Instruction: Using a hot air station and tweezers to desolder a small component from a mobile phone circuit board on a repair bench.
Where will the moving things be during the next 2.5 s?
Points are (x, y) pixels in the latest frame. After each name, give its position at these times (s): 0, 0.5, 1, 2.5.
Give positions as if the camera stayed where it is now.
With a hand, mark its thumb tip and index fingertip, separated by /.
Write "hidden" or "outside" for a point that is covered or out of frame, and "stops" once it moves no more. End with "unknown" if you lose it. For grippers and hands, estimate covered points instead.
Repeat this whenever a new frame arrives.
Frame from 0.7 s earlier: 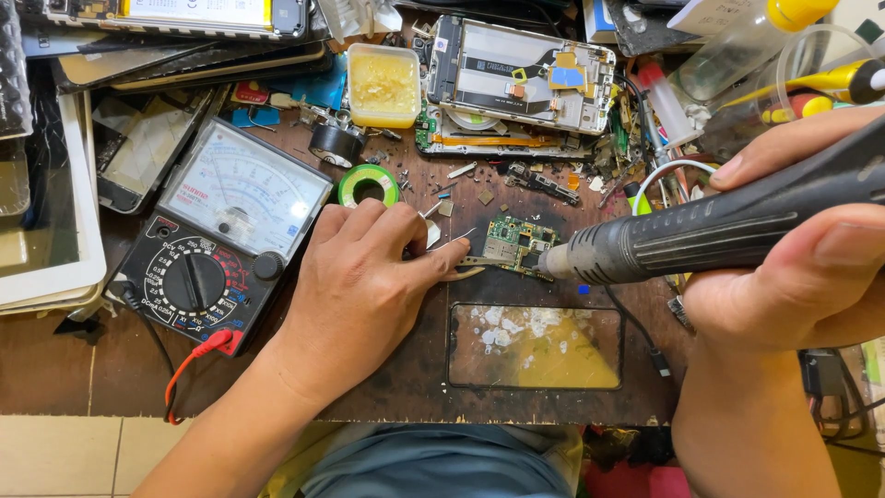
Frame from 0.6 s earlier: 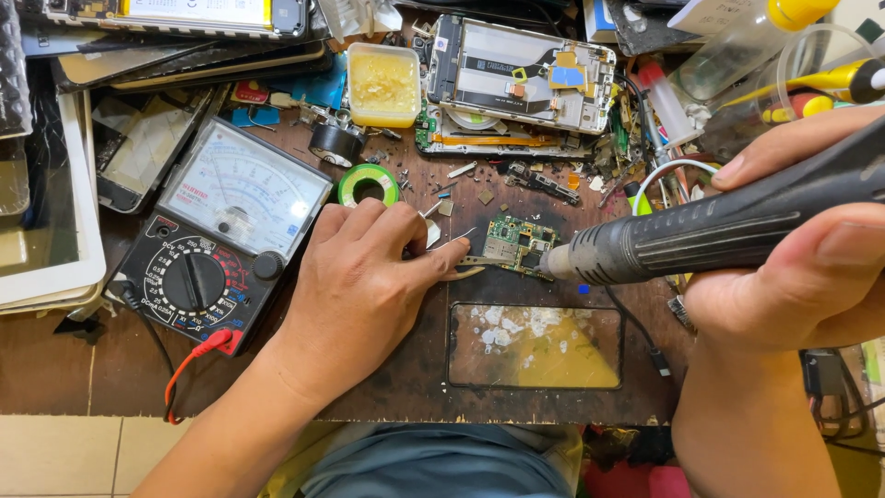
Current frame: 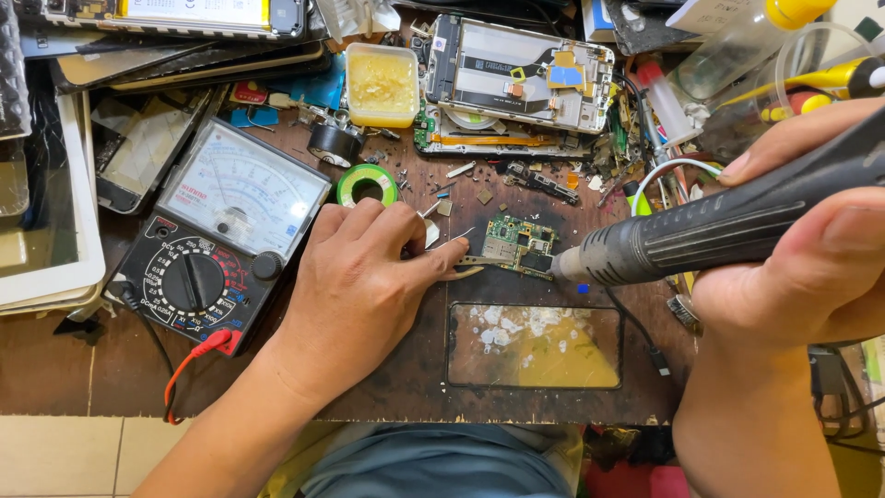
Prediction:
right hand: (855, 202)/(787, 204) (853, 190)/(791, 208) (871, 178)/(791, 201) (862, 191)/(776, 196)

